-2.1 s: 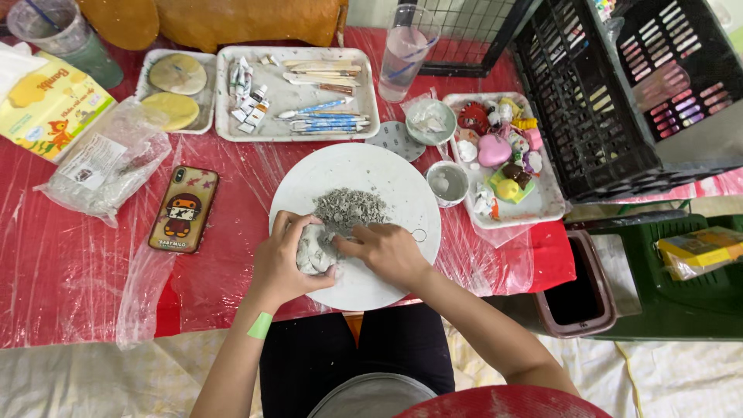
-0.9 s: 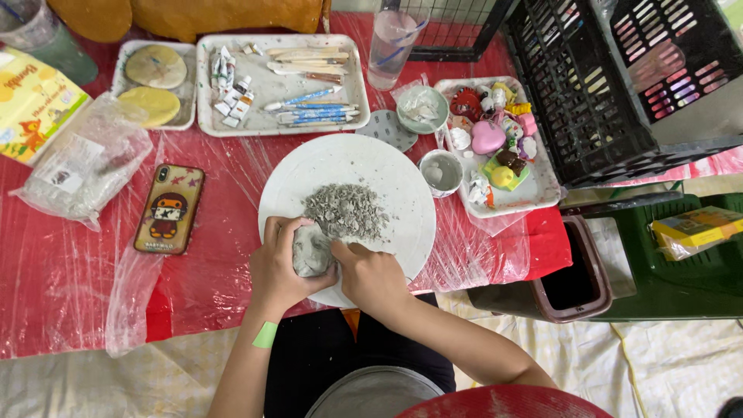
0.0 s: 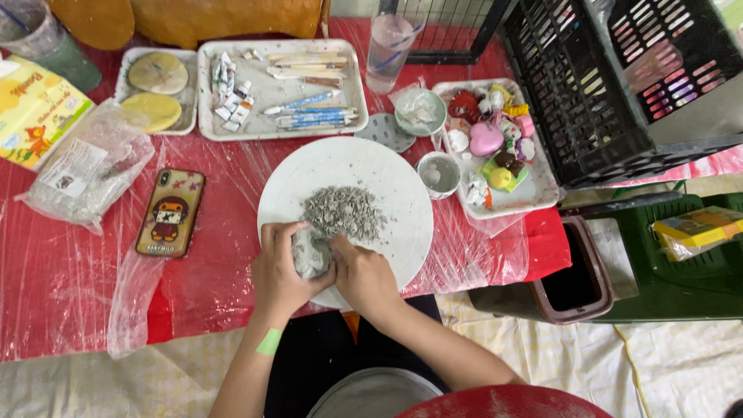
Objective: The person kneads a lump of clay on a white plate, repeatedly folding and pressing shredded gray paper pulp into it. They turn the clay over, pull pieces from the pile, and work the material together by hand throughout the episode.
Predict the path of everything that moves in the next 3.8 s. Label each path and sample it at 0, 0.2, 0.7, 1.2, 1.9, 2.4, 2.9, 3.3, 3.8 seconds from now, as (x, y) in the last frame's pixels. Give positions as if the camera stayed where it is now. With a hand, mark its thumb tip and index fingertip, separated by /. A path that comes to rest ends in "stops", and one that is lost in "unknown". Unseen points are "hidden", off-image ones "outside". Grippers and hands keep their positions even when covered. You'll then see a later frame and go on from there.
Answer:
gray clay lump: (311, 252) (312, 251) (310, 254) (310, 250) (314, 247) (316, 247) (271, 229) (270, 165) (313, 175)
wire loop sculpting tool: hidden (344, 243) hidden hidden hidden (374, 234) (378, 236) (404, 209) (408, 203)
left hand: (331, 261)/(303, 224) (335, 265)/(304, 224) (332, 265)/(300, 224) (332, 264)/(303, 222) (336, 262)/(307, 219) (339, 260)/(310, 219) (299, 240)/(253, 202) (263, 137)/(273, 129) (325, 146)/(312, 130)
right hand: (337, 255)/(333, 242) (343, 252)/(343, 243) (357, 255)/(352, 246) (344, 244)/(340, 236) (356, 253)/(352, 243) (374, 243)/(371, 230) (378, 248)/(366, 235) (404, 218)/(398, 204) (402, 205)/(401, 193)

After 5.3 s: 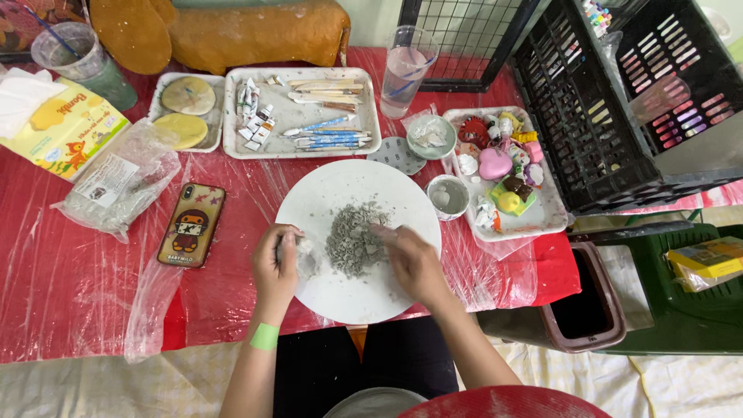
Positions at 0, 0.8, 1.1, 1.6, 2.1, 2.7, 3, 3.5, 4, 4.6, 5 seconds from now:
gray clay lump: (302, 253) (300, 234) (301, 233) (301, 232) (301, 234) (309, 236) (293, 231) (301, 233) (297, 234) (298, 231) (304, 229)
wire loop sculpting tool: (384, 235) (332, 237) (331, 242) (332, 242) (334, 237) (332, 241) (330, 243) (333, 240) (333, 239) stops
left hand: (290, 235)/(296, 235) (298, 212)/(296, 213) (314, 215)/(301, 220) (315, 213)/(302, 218) (319, 216)/(309, 222) (325, 221)/(312, 228) (306, 212)/(295, 220) (311, 214)/(299, 218) (291, 214)/(294, 217) (296, 211)/(292, 217) (320, 214)/(301, 216)
right hand: (387, 249)/(373, 229) (349, 252)/(327, 230) (352, 257)/(331, 236) (352, 255)/(331, 235) (350, 255)/(334, 237) (348, 256)/(333, 239) (353, 256)/(335, 239) (348, 252)/(328, 235) (350, 253)/(336, 236) stops

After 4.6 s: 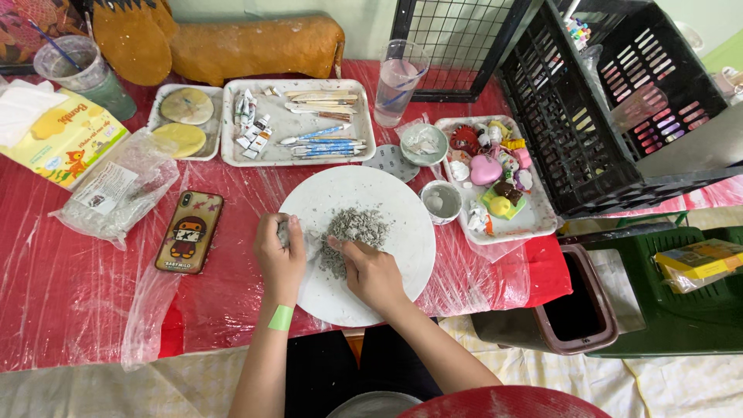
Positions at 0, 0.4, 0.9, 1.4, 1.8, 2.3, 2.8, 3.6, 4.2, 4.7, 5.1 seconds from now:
gray clay lump: (296, 238) (302, 236) (306, 239) (272, 272) (283, 276) (303, 280) (344, 237) (320, 259) (322, 254) (322, 266) (317, 240)
wire loop sculpting tool: (330, 242) (331, 241) (347, 236) (356, 290) (363, 336) (418, 272) (405, 251) (385, 266) (388, 261) (369, 267) (351, 248)
pile of gray shreds: (355, 233) (355, 233) (355, 233) (355, 233) (355, 233) (360, 234) (372, 241) (365, 231) stops
left hand: (294, 218)/(290, 224) (318, 221)/(299, 223) (313, 219)/(303, 217) (263, 240)/(260, 238) (271, 241)/(278, 234) (280, 252)/(288, 240) (315, 215)/(321, 214) (321, 261)/(311, 238) (327, 281)/(331, 258) (334, 289)/(324, 238) (331, 256)/(304, 215)
right hand: (350, 258)/(331, 241) (347, 259)/(335, 244) (355, 252)/(346, 236) (386, 276)/(380, 266) (338, 306)/(321, 318) (411, 246)/(393, 261) (413, 225)/(394, 225) (388, 271)/(380, 274) (389, 265)/(379, 268) (379, 279)/(365, 257) (363, 261)/(349, 244)

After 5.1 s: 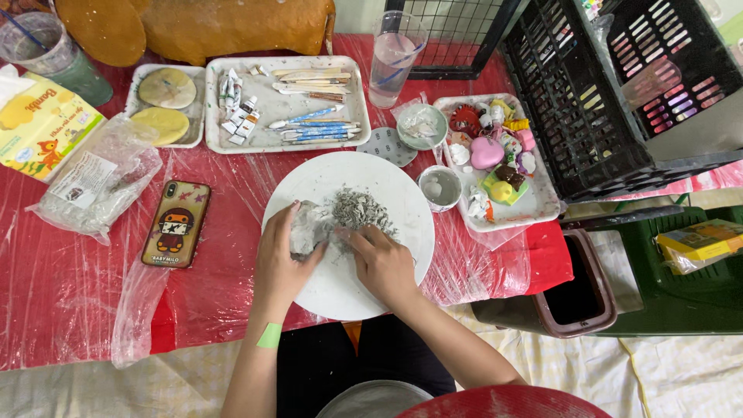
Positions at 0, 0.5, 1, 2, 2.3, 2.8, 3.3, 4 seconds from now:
gray clay lump: (310, 228) (319, 252) (321, 254) (315, 251) (310, 250) (310, 247) (307, 246) (319, 252)
left hand: (325, 244)/(296, 201) (313, 244)/(312, 222) (315, 244)/(310, 227) (314, 246)/(303, 225) (310, 246)/(298, 227) (311, 246)/(299, 224) (308, 246)/(295, 223) (321, 224)/(317, 219)
right hand: (359, 249)/(343, 232) (349, 250)/(341, 233) (353, 274)/(339, 253) (345, 270)/(331, 246) (337, 263)/(324, 235) (345, 267)/(327, 243) (332, 258)/(320, 233) (368, 249)/(350, 218)

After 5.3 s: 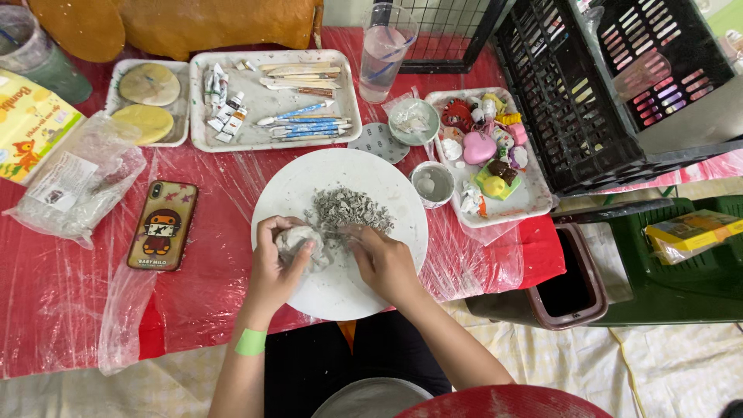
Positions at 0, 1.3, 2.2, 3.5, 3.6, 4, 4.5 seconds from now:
gray clay lump: (302, 247) (324, 250) stops
left hand: (313, 241)/(291, 222) (314, 224)/(315, 224) (318, 222)/(316, 222) (314, 223)/(315, 224) (317, 221)/(318, 224) (316, 220)/(316, 225) (314, 212)/(318, 220)
right hand: (352, 245)/(342, 230) (353, 249)/(337, 232) (360, 268)/(345, 250) (353, 260)/(334, 237) (360, 267)/(341, 240) (354, 256)/(334, 233) (352, 254)/(334, 237)

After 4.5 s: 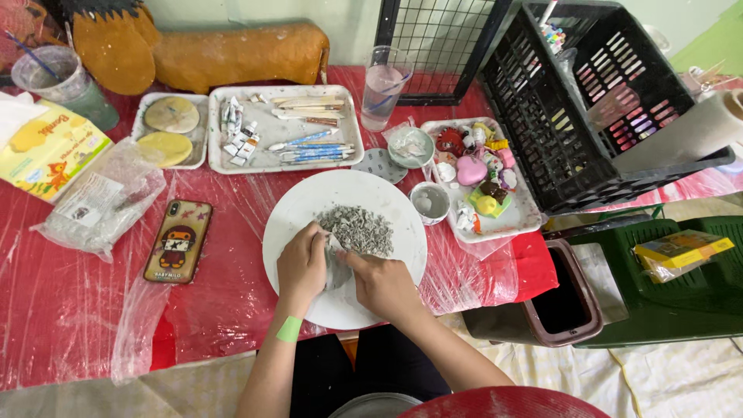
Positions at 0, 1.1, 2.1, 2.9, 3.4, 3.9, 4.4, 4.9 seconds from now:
wire loop sculpting tool: (340, 254) (345, 271) (344, 261) (350, 263) (359, 275) (365, 263) (363, 261) (359, 275)
right hand: (357, 270)/(340, 254) (359, 288)/(343, 270) (359, 277)/(343, 261) (358, 276)/(343, 261) (374, 290)/(357, 273) (376, 277)/(362, 262) (371, 276)/(360, 263) (370, 287)/(355, 272)

